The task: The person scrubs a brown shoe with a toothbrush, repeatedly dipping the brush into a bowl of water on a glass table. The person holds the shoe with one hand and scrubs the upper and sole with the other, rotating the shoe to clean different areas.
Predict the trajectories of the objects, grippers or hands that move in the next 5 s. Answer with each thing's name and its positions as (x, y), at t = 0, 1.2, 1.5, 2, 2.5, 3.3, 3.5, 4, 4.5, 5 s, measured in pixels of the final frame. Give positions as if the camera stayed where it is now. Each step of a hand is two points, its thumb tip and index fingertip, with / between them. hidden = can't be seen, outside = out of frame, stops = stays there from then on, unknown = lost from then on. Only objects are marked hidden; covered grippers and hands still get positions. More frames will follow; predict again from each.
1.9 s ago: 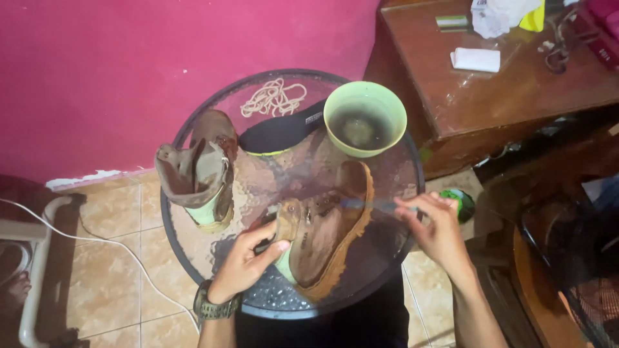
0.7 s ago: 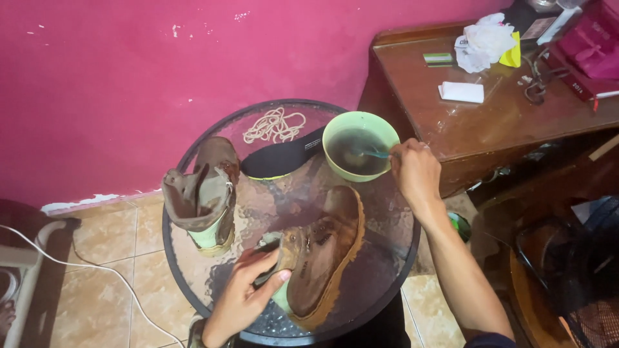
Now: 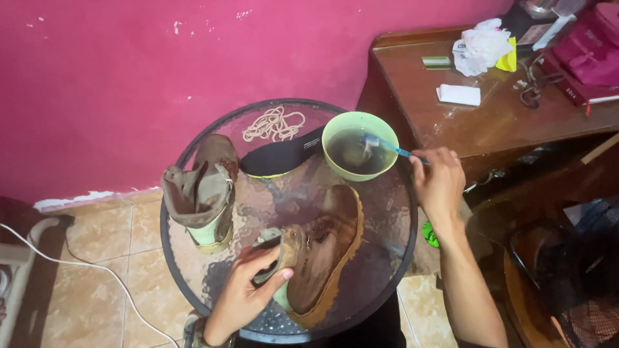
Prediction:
blue toothbrush: (399, 151) (399, 168) (400, 172) (418, 164) (397, 201) (363, 234) (366, 238) (369, 241) (358, 254) (366, 236)
left hand: (291, 272)/(288, 247) (291, 273)/(285, 245) (292, 273)/(286, 245) (299, 274)/(292, 243) (297, 268)/(289, 270) (302, 269)/(305, 252) (301, 269)/(301, 252) (302, 270)/(301, 252) (304, 270)/(301, 261) (303, 270)/(296, 269)
right hand: (413, 158)/(416, 154) (414, 182)/(413, 177) (412, 182)/(411, 178) (432, 184)/(431, 175) (412, 215)/(404, 216) (380, 249)/(375, 237) (384, 253)/(380, 241) (386, 256)/(383, 256) (375, 268)/(370, 259) (383, 252)/(380, 243)

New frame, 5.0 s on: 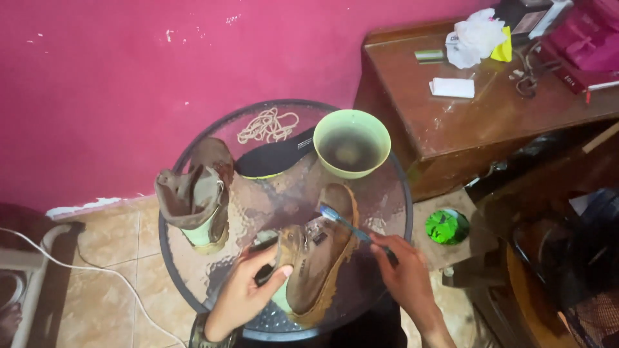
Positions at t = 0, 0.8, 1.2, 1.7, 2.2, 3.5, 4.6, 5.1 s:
blue toothbrush: (358, 232) (360, 253) (374, 247) (376, 252) (375, 245) (381, 219) (364, 257) (368, 255)
brown boot with green heel: (315, 258) (314, 257) (313, 258) (314, 256) (314, 256) (309, 253) (302, 253) (301, 255)
left hand: (291, 267)/(286, 266) (290, 265)/(295, 258) (289, 266)/(290, 263) (289, 263)/(272, 276) (291, 267)/(270, 278) (289, 265)/(282, 268) (275, 261)/(282, 253) (274, 264)/(277, 266)
right hand: (374, 248)/(371, 239) (382, 268)/(380, 266) (393, 262)/(393, 261) (394, 264)/(390, 257) (418, 246)/(397, 253) (404, 226)/(398, 220) (384, 265)/(375, 250) (386, 264)/(379, 251)

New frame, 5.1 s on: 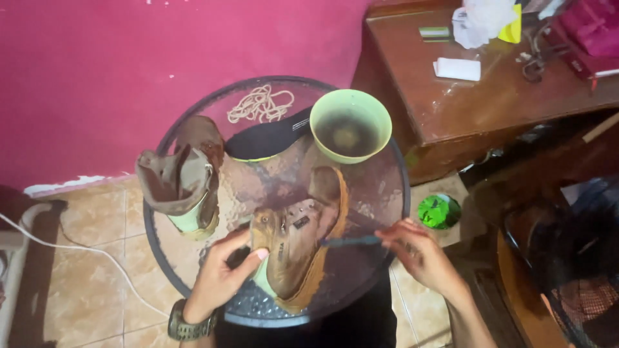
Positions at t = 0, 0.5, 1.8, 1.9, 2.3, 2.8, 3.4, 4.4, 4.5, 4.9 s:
blue toothbrush: (364, 240) (361, 244) (371, 237) (381, 223) (339, 265) (331, 260) (324, 266) (312, 268) (322, 254) (325, 239)
brown boot with green heel: (295, 242) (294, 238) (313, 236) (313, 236) (313, 233) (312, 237) (312, 240) (299, 243) (298, 245) (291, 246)
left hand: (266, 251)/(269, 252) (265, 246)/(259, 254) (314, 275)/(302, 260) (318, 274)/(295, 270) (307, 256)/(294, 268) (310, 266)/(304, 244) (300, 262)/(293, 236) (276, 244)/(275, 220) (273, 249)/(275, 220) (253, 258)/(268, 225)
right hand: (382, 249)/(375, 236) (380, 248)/(369, 234) (389, 249)/(384, 242) (398, 237)/(393, 232) (356, 288)/(351, 280) (346, 292)/(342, 286) (333, 296)/(334, 289) (328, 284)/(322, 271) (333, 271)/(331, 257) (335, 260)/(335, 247)

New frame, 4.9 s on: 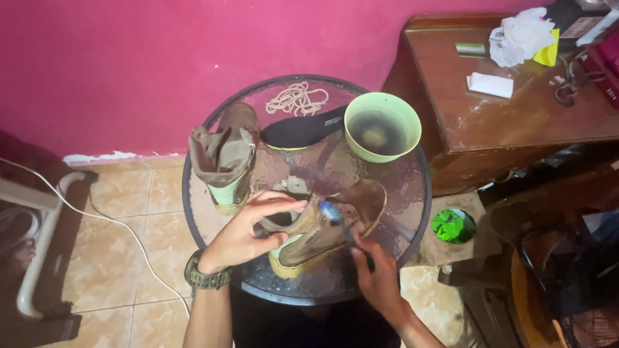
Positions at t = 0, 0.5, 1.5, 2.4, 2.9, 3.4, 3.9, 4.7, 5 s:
blue toothbrush: (347, 232) (326, 244) (330, 247) (330, 245) (345, 238) (341, 239) (341, 219) (337, 224) (342, 220)
left hand: (287, 234)/(306, 204) (273, 234)/(302, 203) (275, 241)/(303, 210) (274, 236)/(301, 209) (274, 234)/(300, 207) (288, 239)/(299, 204) (296, 240)/(308, 205) stops
right hand: (355, 253)/(356, 242) (340, 263)/(337, 250) (346, 265)/(343, 251) (345, 264)/(342, 250) (354, 254)/(353, 244) (352, 256)/(349, 244) (350, 241)/(348, 233) (348, 247)/(344, 242) (350, 243)/(347, 238)

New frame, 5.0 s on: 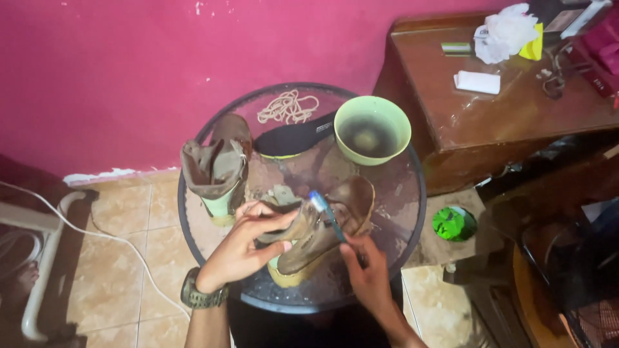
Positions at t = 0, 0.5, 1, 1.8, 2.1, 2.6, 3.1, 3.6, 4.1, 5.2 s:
blue toothbrush: (336, 226) (340, 230) (341, 233) (328, 229) (329, 229) (333, 221) (339, 240) (342, 235) (324, 258) (337, 246)
left hand: (291, 245)/(298, 213) (292, 248)/(300, 218) (290, 244)/(296, 214) (291, 247)/(296, 215) (292, 248)/(298, 216) (291, 245)/(296, 216) (288, 244)/(293, 213) (279, 226)/(291, 212) (280, 222)/(294, 221) (284, 229)/(296, 220)
right hand: (344, 248)/(342, 243) (349, 253)/(348, 244) (347, 250)/(347, 241) (338, 249)/(335, 243) (341, 252)/(339, 241) (342, 241)/(341, 235) (344, 254)/(346, 245) (348, 251)/(348, 245) (334, 271)/(335, 260) (344, 263)/(346, 254)

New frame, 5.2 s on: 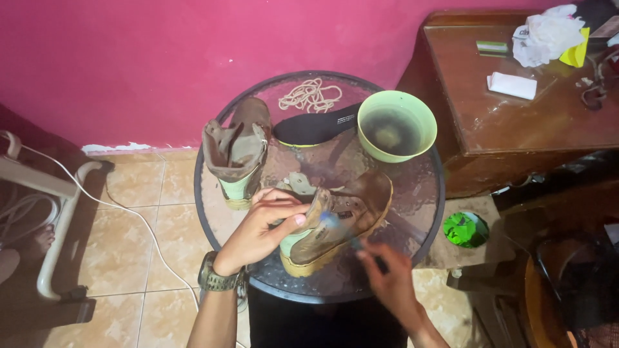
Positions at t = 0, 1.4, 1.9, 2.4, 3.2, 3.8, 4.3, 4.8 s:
blue toothbrush: (352, 241) (335, 256) (340, 257) (336, 249) (318, 257) (317, 253) (316, 256) (327, 252)
left hand: (304, 219)/(315, 211) (313, 223)/(322, 215) (311, 222)/(321, 214) (291, 197)/(316, 213) (281, 197)/(316, 214) (279, 196)/(318, 210) (280, 198)/(320, 211) (284, 200)/(323, 212)
right hand: (358, 259)/(361, 250) (351, 277)/(355, 268) (352, 275)/(354, 265) (348, 269)/(351, 256) (333, 274)/(335, 262) (338, 273)/(339, 259) (336, 273)/(336, 259) (346, 271)/(347, 258)

